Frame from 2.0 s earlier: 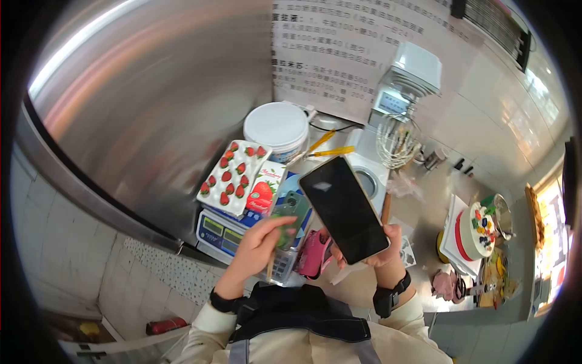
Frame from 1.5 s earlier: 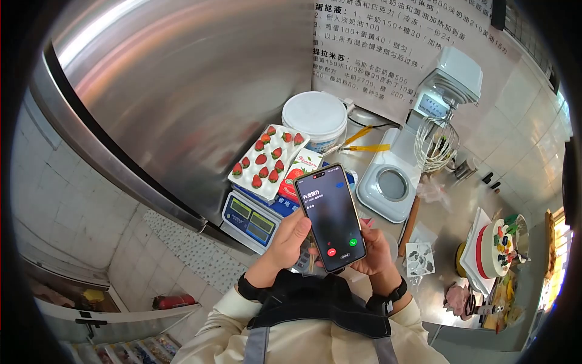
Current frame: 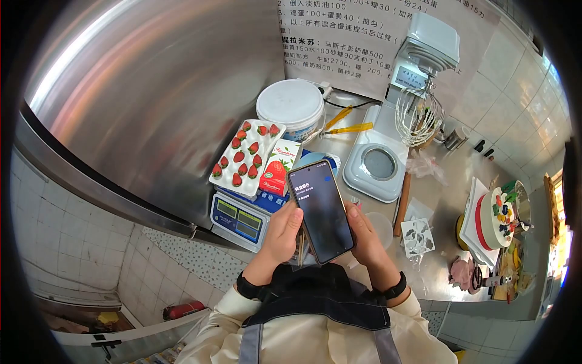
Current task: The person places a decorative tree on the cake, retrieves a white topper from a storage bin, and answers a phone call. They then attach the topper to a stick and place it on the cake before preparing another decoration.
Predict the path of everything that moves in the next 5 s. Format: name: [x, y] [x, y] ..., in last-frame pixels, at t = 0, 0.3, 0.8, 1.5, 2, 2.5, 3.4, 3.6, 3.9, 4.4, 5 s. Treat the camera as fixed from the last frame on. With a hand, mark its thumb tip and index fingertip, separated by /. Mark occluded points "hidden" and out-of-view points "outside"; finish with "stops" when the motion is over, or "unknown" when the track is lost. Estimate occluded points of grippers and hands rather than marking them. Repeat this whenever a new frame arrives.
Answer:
smartphone in white patterned case: [321, 211] [324, 220] [342, 212] [365, 163] [373, 161] [381, 169] stops
clear packet of tree toppers: hidden hidden [304, 221] [289, 207] [295, 184] [359, 262] [432, 340] [426, 351] [447, 342] [443, 316] [445, 300]
left hand: [297, 209]/[311, 199] [296, 205]/[316, 200] [286, 199]/[312, 194] [281, 199]/[288, 173] [289, 187]/[278, 155] [358, 259]/[375, 236] [429, 334]/[431, 330] [437, 337]/[439, 333] [454, 331]/[454, 330] [454, 301]/[456, 299] [453, 284]/[454, 279]
right hand: [353, 208]/[331, 200] [360, 209]/[313, 216] [374, 199]/[335, 199] [368, 173]/[377, 156] [365, 176]/[371, 160] [370, 283]/[373, 278] [438, 343]/[448, 338] [445, 342]/[451, 338] [461, 337]/[469, 335] [460, 304]/[467, 298] [457, 282]/[463, 277]

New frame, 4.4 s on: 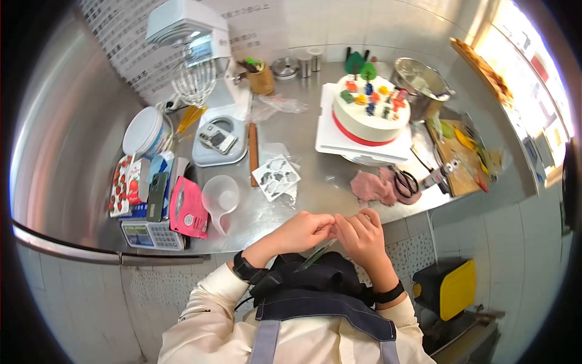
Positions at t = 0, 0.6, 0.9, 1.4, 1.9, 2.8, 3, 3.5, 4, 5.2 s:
clear packet of tree toppers: [316, 254] [303, 232] [314, 222] [315, 230] [308, 221] [298, 209] [299, 211] [290, 208] [295, 192] [297, 179]
left hand: [327, 230]/[335, 225] [307, 209]/[310, 203] [308, 208]/[310, 200] [309, 209]/[311, 202] [305, 236]/[308, 227] [299, 224]/[296, 215] [292, 220]/[293, 220] [285, 220]/[286, 217] [287, 207]/[284, 195] [289, 196]/[282, 177]
right hand: [339, 229]/[341, 218] [316, 204]/[316, 195] [317, 198]/[313, 192] [324, 188]/[326, 186] [324, 177]/[326, 174] [325, 173]/[323, 170] [331, 170]/[332, 170] [354, 167]/[345, 161] [332, 164]/[333, 160] [337, 154]/[338, 150]

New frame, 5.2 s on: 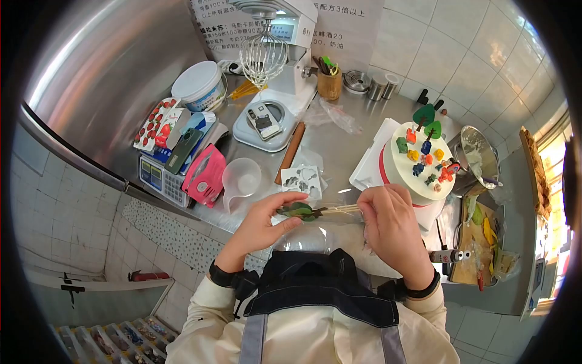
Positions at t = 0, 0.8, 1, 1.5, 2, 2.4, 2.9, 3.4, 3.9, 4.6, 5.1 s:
clear packet of tree toppers: [315, 212] [321, 215] [329, 215] [335, 225] [322, 240] [314, 248] [320, 250] [311, 258] [309, 250] [322, 259] [322, 269]
dark green tiered tree topper: hidden hidden hidden hidden [306, 250] [323, 234] [336, 235] [337, 241] [378, 201] [363, 194] [374, 212]
left hand: [300, 221]/[303, 200] [308, 222]/[315, 201] [323, 231]/[315, 189] [326, 232]/[332, 216] [315, 233]/[320, 233] [318, 235]/[332, 217] [324, 227]/[342, 220] [324, 230]/[341, 224] [313, 242]/[324, 235] [353, 219]/[354, 240] [361, 233]/[342, 257]
right hand: [363, 210]/[365, 207] [355, 214]/[359, 212] [368, 199]/[371, 201] [362, 207]/[365, 213] [364, 209]/[365, 214] [376, 195]/[379, 199] [390, 199]/[391, 198] [373, 204]/[377, 203] [436, 221]/[435, 214] [382, 254]/[394, 237] [426, 202]/[415, 178]

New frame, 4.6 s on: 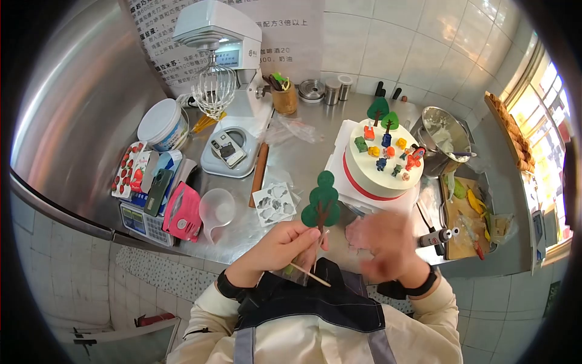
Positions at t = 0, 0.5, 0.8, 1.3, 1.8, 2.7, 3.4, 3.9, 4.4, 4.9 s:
clear packet of tree toppers: [296, 272] [297, 281] [287, 288] [275, 302] [268, 299] [295, 307] [283, 248] [285, 221] stops
dark green tiered tree topper: [322, 204] [336, 218] [326, 224] [321, 245] [317, 245] [349, 260] [466, 92] [416, 90] [407, 102] [403, 110]
left hand: [317, 229]/[324, 248] [326, 241]/[314, 267] [315, 246]/[301, 275] [310, 264]/[292, 289] [304, 266]/[292, 287] [331, 279]/[316, 295] [294, 220]/[308, 230] [288, 189]/[300, 203] [283, 189]/[295, 203] [280, 189]/[291, 202]
right hand: [355, 255]/[360, 238] [383, 198]/[368, 177] [349, 230]/[342, 205] [372, 244]/[370, 243] [382, 326]/[384, 324] [379, 270]/[381, 246] [469, 97]/[471, 97] [419, 92]/[420, 90] [411, 103]/[411, 100] [407, 112]/[406, 108]

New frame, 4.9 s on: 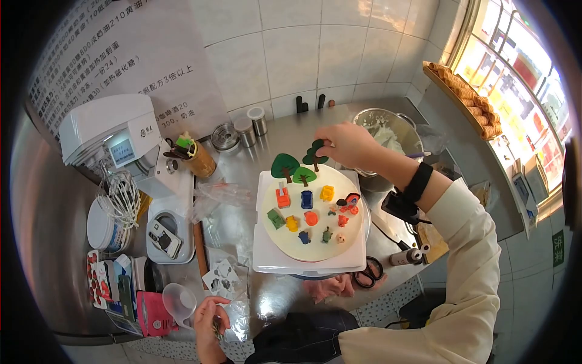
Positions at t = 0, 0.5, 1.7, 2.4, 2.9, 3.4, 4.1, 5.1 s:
clear packet of tree toppers: [223, 325] [216, 326] [249, 341] [230, 362] outside outside [226, 338] [258, 321]
small light green tree topper: hidden hidden [244, 351] [238, 337] [227, 324] [257, 335] [246, 182] [262, 204]
left hand: [209, 300]/[226, 303] [202, 299]/[219, 303] [249, 343]/[244, 329] [198, 345]/[231, 344] [247, 336]/[256, 337] [266, 341]/[272, 338] [217, 311]/[230, 311] [257, 288]/[262, 273]
right hand: [322, 154]/[321, 145] [324, 146]/[323, 131] [254, 321]/[248, 316] [281, 360]/[275, 359] [274, 349]/[253, 353] [263, 343]/[256, 331] [254, 174]/[254, 167] [273, 198]/[269, 194]

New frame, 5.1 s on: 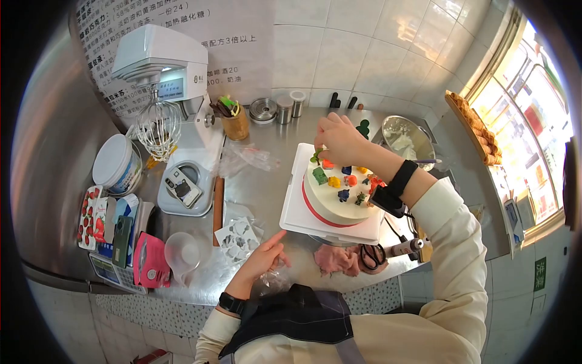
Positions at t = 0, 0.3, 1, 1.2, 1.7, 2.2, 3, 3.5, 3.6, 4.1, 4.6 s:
clear packet of tree toppers: [272, 280] [272, 282] [273, 284] [279, 287] [295, 289] [295, 317] outside outside outside outside outside
left hand: [280, 245]/[284, 232] [282, 245]/[285, 232] [268, 262]/[275, 263] [277, 269]/[282, 268] [282, 280]/[293, 277] [290, 309]/[296, 303] outside outside outside unknown
right hand: [325, 156]/[321, 152] [325, 157]/[322, 153] [378, 277]/[375, 258] [351, 296]/[353, 273] [320, 280]/[321, 271] [308, 298]/[310, 294] outside outside outside outside outside

